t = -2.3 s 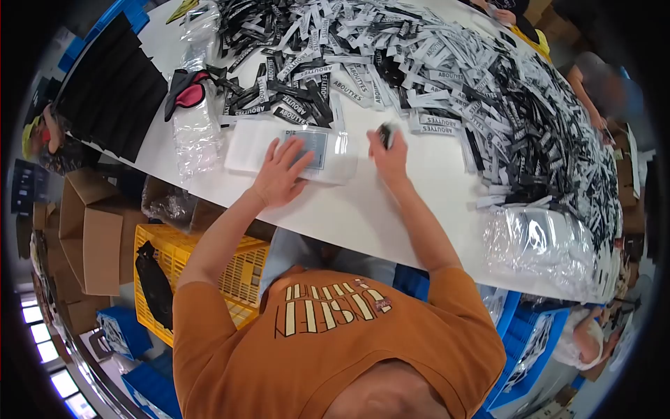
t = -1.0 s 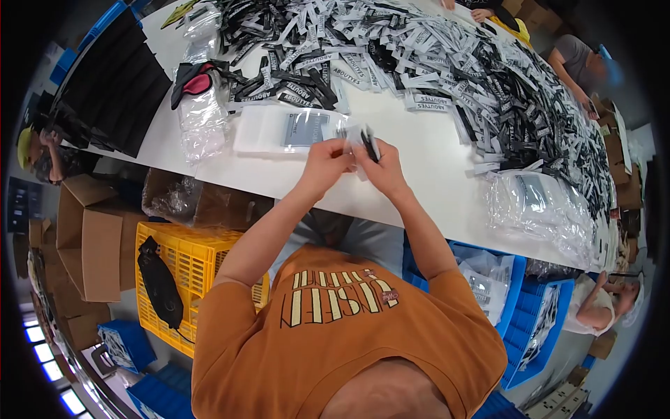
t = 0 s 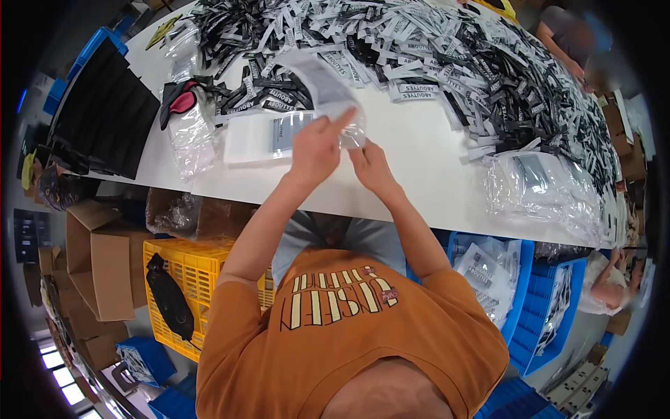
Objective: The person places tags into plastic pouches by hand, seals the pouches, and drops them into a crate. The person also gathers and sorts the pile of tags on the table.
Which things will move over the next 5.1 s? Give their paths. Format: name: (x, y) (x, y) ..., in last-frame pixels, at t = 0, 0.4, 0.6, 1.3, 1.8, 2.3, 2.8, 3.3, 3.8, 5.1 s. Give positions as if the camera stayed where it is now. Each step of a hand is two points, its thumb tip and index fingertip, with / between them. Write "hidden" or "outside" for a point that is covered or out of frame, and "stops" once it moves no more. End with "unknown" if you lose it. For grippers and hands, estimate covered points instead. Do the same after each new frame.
clear plastic pouch: (320, 89) (318, 105) (314, 113) (318, 172) (325, 178) (478, 261) (483, 274) stops
pair of black and white tags: (352, 131) (324, 112) (313, 117) (320, 177) (327, 179) (478, 264) hidden hidden hidden (478, 273)
clear plastic pouch: (274, 137) (274, 137) (274, 137) (274, 137) (274, 137) (274, 137) (274, 137) (274, 137) (274, 137) (362, 169)
pair of black and white tags: hidden hidden hidden hidden hidden hidden hidden hidden (390, 76) (376, 183)
left hand: (335, 138)/(352, 109) (339, 151)/(356, 119) (344, 157)/(356, 120) (342, 138)/(332, 140) (340, 146)/(337, 146) (281, 156)/(281, 146) (316, 155)/(315, 133) (313, 152)/(314, 130) (313, 151)/(312, 131) (356, 197)/(364, 179)
right hand: (345, 143)/(348, 149) (345, 145)/(342, 147) (348, 154)/(345, 151) (346, 147)/(351, 155) (348, 151)/(352, 151) (497, 247)/(502, 245) (421, 113)/(420, 104) (378, 65)/(386, 65) (377, 68)/(382, 71) (361, 190)/(368, 182)

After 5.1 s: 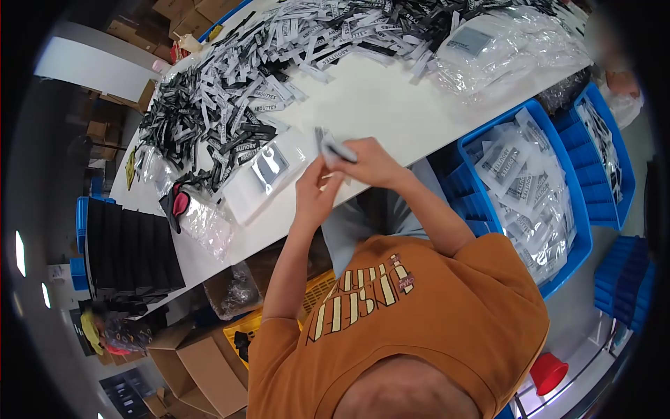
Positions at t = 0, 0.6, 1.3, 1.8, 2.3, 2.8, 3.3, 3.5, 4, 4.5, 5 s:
clear plastic pouch: (326, 150) (341, 135) (288, 106) (307, 119) (320, 144) (319, 181) (333, 180) (401, 167) (494, 156) stops
pair of black and white tags: (340, 151) (325, 168) (330, 152) (310, 121) (320, 155) (323, 188) (337, 182) (402, 168) (434, 163) (466, 160) (496, 157)
black printed tag: hidden hidden hidden hidden hidden hidden hidden hidden hidden (357, 67) (386, 100)
white printed tag: hidden hidden hidden hidden hidden hidden hidden hidden hidden (354, 82) (351, 116)
left hand: (336, 173)/(332, 156) (328, 164)/(327, 157) (302, 145)/(300, 114) (328, 160)/(327, 127) (312, 146)/(305, 105) (315, 150)/(312, 158) (323, 154)/(312, 155) (301, 154)/(291, 159) (293, 173)/(277, 155) stops
right hand: (333, 165)/(336, 155) (335, 166)/(338, 161) (320, 159)/(332, 144) (322, 147)/(325, 146) (333, 152)/(331, 153) (322, 152)/(325, 149) (330, 154)/(335, 149) (411, 132)/(412, 132) (369, 57)/(372, 58) (350, 76)/(349, 72) (357, 66)/(357, 57)

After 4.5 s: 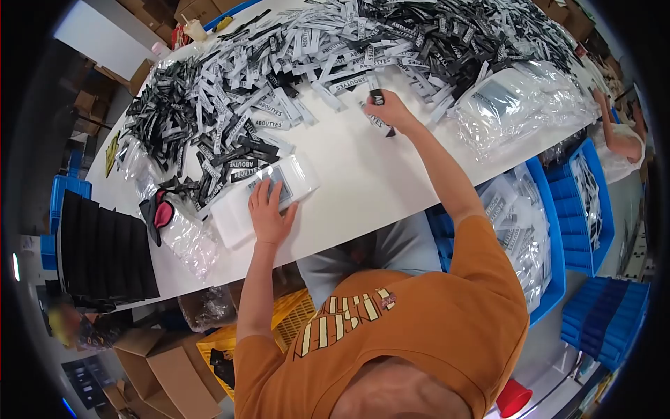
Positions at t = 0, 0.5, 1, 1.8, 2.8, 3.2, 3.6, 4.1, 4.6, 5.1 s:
pair of black and white tags: (464, 209) (492, 209) stops
clear plastic pouch: (264, 197) (264, 197) (264, 197) (264, 197) (238, 219) (276, 222) (322, 201) (338, 182) (290, 161) (313, 166)
black printed tag: (378, 102) (407, 148) (389, 162) (367, 138) (343, 174) (340, 169) (340, 200) (320, 219) (327, 194) (327, 179)
white printed tag: (376, 120) (367, 157) (367, 157) (352, 163) (335, 177) (330, 173) (332, 203) (315, 215) hidden hidden
left hand: (293, 204)/(279, 183) (292, 204)/(279, 184) (291, 205)/(279, 184) (292, 205)/(281, 187) (299, 209)/(293, 188) (309, 223)/(315, 199) (322, 204)/(330, 207) (316, 188)/(318, 183) (298, 183)/(299, 152) (324, 192)/(326, 164)
right hand: (369, 110)/(368, 105) (385, 105)/(386, 95) (393, 126)/(393, 119) (361, 148)/(369, 142) (325, 179)/(340, 184) (329, 188)/(336, 192) (326, 213)/(330, 204) (328, 221)/(330, 210) (320, 204)/(334, 190) (327, 186)/(326, 172)

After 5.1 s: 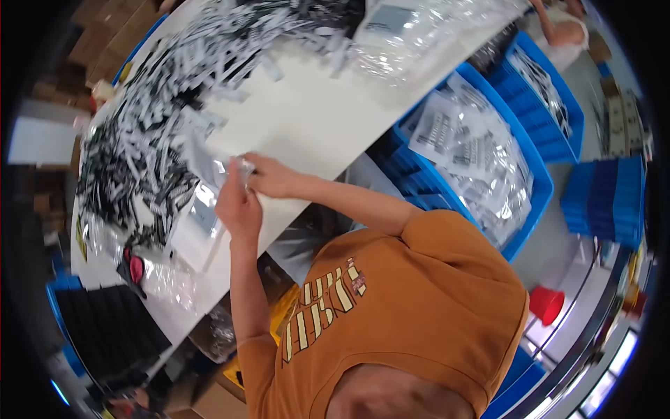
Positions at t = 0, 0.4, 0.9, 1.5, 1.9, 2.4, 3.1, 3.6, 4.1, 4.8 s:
clear plastic pouch: (209, 166) (239, 152) (233, 170) (257, 198) (256, 216) (267, 216) (471, 157) hidden hidden hidden
black printed tag: (243, 170) (260, 172) (227, 164) (254, 209) (257, 225) (268, 217) (467, 155) hidden hidden hidden
white printed tag: hidden hidden (229, 181) (250, 208) (265, 226) (273, 217) (467, 162) hidden hidden hidden
left hand: (241, 184)/(227, 157) (254, 180)/(241, 148) (278, 189)/(273, 149) (254, 196)/(253, 179) (250, 186)/(246, 196) (256, 185)/(250, 188) (267, 192)/(265, 195) (269, 197)/(267, 195) (271, 197)/(269, 191) (230, 220)/(208, 207)
right hand: (243, 177)/(242, 164) (263, 180)/(267, 184) (273, 170)/(271, 172) (268, 189)/(268, 193) (258, 188)/(262, 185) (268, 184)/(275, 180) (479, 152)/(500, 144) (457, 146)/(474, 132) (496, 162)/(514, 162) (278, 98)/(263, 84)

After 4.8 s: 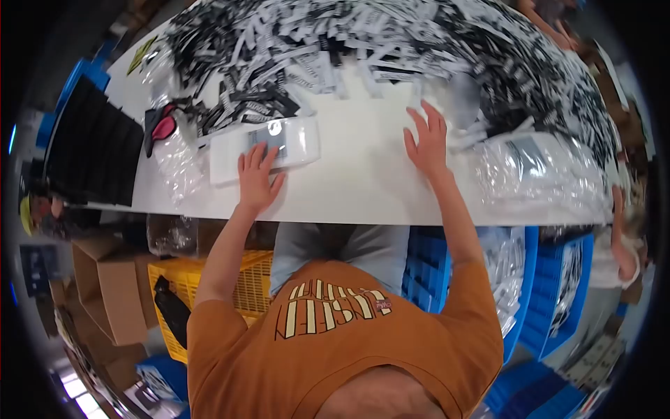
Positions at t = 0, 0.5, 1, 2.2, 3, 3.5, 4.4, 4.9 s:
heap of white tags: (382, 37) (391, 34) (371, 63) (378, 63) stops
heap of black tags: (207, 50) (207, 50) (207, 50) (207, 50) (221, 32) (248, 42) (245, 36) (247, 44)
left hand: (280, 175)/(274, 149) (282, 174)/(276, 146) (281, 174)/(276, 146) (260, 66)/(252, 66) (221, 36)/(211, 33) (266, 59)/(259, 50) (210, 30)/(210, 30) (199, 10)/(188, 5)
right hand: (408, 130)/(410, 110) (412, 47)/(430, 29) (367, 69)/(373, 49) (374, 83)/(378, 69) (378, 86)/(379, 69) (375, 84)/(376, 68) (382, 93)/(382, 73) (384, 104)/(391, 84)

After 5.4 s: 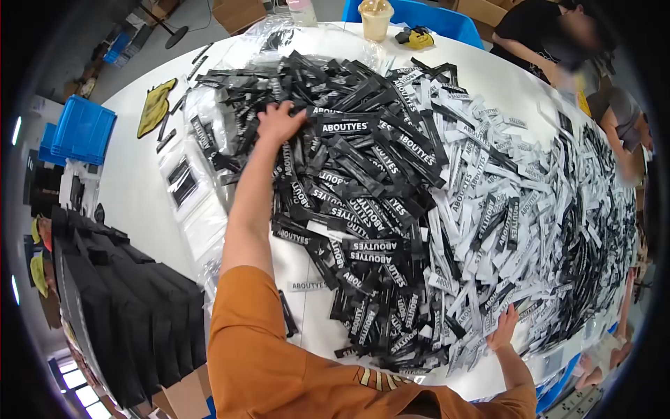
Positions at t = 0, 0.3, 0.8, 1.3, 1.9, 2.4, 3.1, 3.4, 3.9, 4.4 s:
heap of black tags: (340, 162) (370, 203) (431, 239) (453, 254) (427, 271) (432, 234) stops
black printed tag: hidden hidden hidden hidden hidden hidden (229, 251) (245, 236) (335, 234) (335, 234)
left hand: (306, 114)/(288, 102) (361, 165)/(340, 143) (448, 224)/(434, 196) (530, 278)/(525, 252) (371, 258)/(349, 242) (292, 221)/(256, 208) (185, 258)/(184, 252) (218, 259)/(205, 244) stops
right hand: (489, 328)/(503, 310) (488, 327)/(502, 310) (485, 331)/(499, 310) (488, 333)/(499, 317) (491, 325)/(501, 307) (492, 330)/(504, 306) (313, 289)/(316, 267) (244, 240)/(249, 244) (264, 265)/(255, 250) (226, 179)/(234, 156)

